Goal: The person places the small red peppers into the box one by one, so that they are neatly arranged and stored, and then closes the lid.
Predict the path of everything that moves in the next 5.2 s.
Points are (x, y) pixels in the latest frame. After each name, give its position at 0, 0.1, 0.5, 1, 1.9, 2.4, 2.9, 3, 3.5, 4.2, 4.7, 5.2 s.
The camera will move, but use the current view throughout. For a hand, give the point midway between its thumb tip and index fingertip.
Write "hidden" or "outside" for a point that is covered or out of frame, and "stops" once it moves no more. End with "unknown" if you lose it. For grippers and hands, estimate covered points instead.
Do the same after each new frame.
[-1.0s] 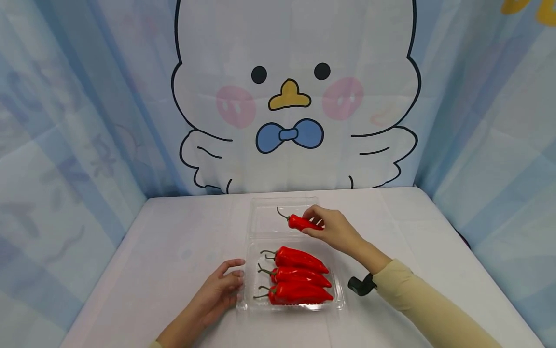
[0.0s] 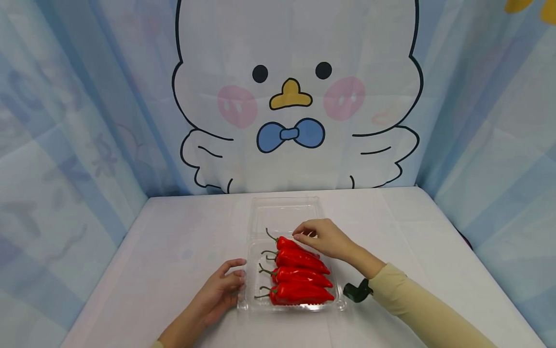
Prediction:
small red pepper: (293, 246) (293, 246) (293, 246) (293, 246) (293, 246) (293, 246) (293, 246) (293, 246) (291, 252) (292, 253) (291, 233) (290, 223)
clear plastic clamshell box: (290, 261) (290, 261) (290, 261) (290, 261) (290, 255) (291, 259) (291, 269) (291, 269) (292, 276) (292, 277) (289, 252) (287, 241)
left hand: (247, 267) (247, 267) (247, 253) (250, 236) (251, 233) (250, 236) (248, 239) (249, 240) (245, 266) (244, 315) (250, 282) (250, 268)
right hand: (297, 237) (302, 232) (324, 225) (326, 229) (328, 227) (328, 232) (330, 240) (331, 242) (341, 278) (347, 306) (338, 276) (331, 265)

